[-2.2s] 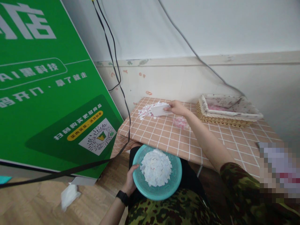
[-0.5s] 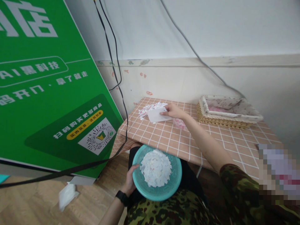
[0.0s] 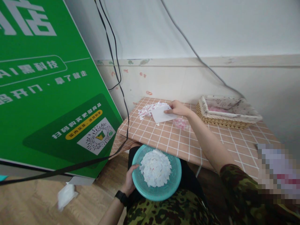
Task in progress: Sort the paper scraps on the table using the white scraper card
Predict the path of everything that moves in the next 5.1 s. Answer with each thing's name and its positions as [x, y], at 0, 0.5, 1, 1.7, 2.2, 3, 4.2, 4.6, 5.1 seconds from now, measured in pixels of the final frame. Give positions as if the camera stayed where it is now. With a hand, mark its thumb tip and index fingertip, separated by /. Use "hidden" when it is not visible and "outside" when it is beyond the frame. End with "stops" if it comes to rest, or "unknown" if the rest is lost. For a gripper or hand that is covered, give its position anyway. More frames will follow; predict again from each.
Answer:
white scraper card: [163, 114] [165, 109] [168, 109] [167, 112] [165, 113] [163, 114] [165, 111] [170, 109] [168, 110]
right hand: [167, 112]/[169, 113] [169, 108]/[171, 110] [172, 107]/[173, 109] [171, 110]/[171, 111] [169, 111]/[171, 112] [167, 112]/[169, 114] [170, 111]/[172, 111] [175, 109]/[175, 110] [174, 110]/[176, 111]

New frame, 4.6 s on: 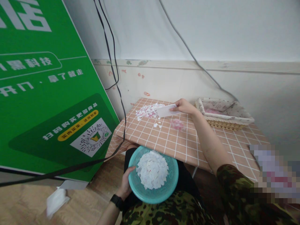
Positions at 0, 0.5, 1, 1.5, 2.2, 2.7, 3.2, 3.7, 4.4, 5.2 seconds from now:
white scraper card: [167, 111] [166, 112] [164, 117] [165, 118] [164, 121] [166, 116] [167, 129] [165, 134] [167, 121] [157, 116]
teal plastic colander of white scraps: [153, 174] [153, 175] [154, 175] [153, 174] [154, 175] [153, 174] [149, 175] [147, 171] [145, 172] [147, 175]
small clump of white paper scraps: [157, 124] [157, 124] [157, 126] [159, 130] [159, 129] [160, 128] [159, 130] [155, 136] hidden hidden
left hand: [136, 167]/[138, 168] [136, 167]/[139, 167] [136, 167]/[139, 168] [136, 167]/[139, 168] [136, 167]/[138, 168] [136, 167]/[138, 168] [131, 169]/[134, 168] [129, 165]/[132, 165] [127, 165]/[130, 164] [131, 169]/[133, 169]
right hand: [172, 110]/[173, 111] [172, 112]/[173, 113] [170, 117]/[170, 117] [171, 117]/[170, 117] [171, 119]/[170, 119] [172, 115]/[171, 116] [173, 134]/[171, 135] [172, 139]/[167, 136] [170, 124]/[169, 128] [160, 117]/[164, 122]

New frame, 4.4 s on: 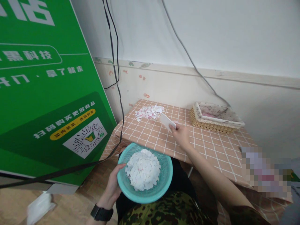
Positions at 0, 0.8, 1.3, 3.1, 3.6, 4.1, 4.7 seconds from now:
white scraper card: [168, 122] [158, 117] [158, 118] [153, 118] [155, 125] [162, 127] [160, 129]
left hand: [127, 165]/[130, 164] [130, 170]/[132, 170] stops
right hand: [171, 125]/[170, 129] [161, 119]/[165, 123] [162, 118]/[165, 123] [157, 119]/[161, 123] [160, 125]/[160, 127] [166, 134]/[163, 132] [166, 139]/[162, 132]

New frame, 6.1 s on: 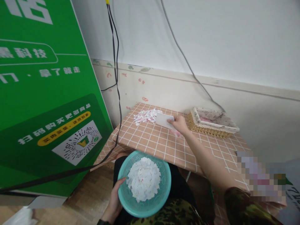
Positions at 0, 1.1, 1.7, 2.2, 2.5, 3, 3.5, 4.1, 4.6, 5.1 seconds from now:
white scraper card: [165, 121] [164, 113] [166, 114] [162, 114] [162, 116] [161, 117] [160, 118] [161, 118] [164, 120] [177, 129]
teal plastic colander of white scraps: [144, 184] [142, 181] [145, 176] [145, 178] [145, 178] [145, 179] [145, 178] [145, 176] [145, 178] [144, 179]
left hand: [127, 178]/[130, 178] [123, 178]/[127, 179] [128, 168]/[130, 169] [128, 169]/[131, 170] [127, 169]/[131, 170] stops
right hand: [169, 120]/[171, 123] [167, 111]/[168, 114] [169, 113]/[169, 115] [167, 113]/[165, 116] [166, 115]/[165, 117] [166, 115]/[163, 117] [164, 116]/[162, 118] [166, 116]/[167, 118] [167, 119]/[164, 120] [180, 131]/[177, 128]

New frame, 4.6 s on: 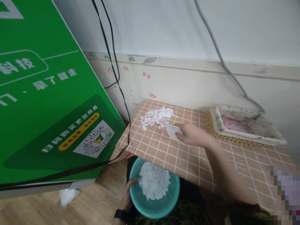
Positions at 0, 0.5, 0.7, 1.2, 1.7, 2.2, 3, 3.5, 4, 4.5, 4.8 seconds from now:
white scraper card: [174, 133] [192, 145] [187, 144] [182, 146] [180, 138] [169, 127] [170, 129] [168, 131] [169, 127] stops
right hand: [178, 133]/[175, 132] [196, 151]/[192, 143] [193, 151]/[190, 142] [187, 151]/[183, 144] [184, 142]/[182, 136] [173, 130]/[170, 128] [174, 133]/[171, 129] [173, 135]/[171, 135] [173, 132]/[169, 127] [174, 129]/[170, 127] [174, 128]/[170, 126]

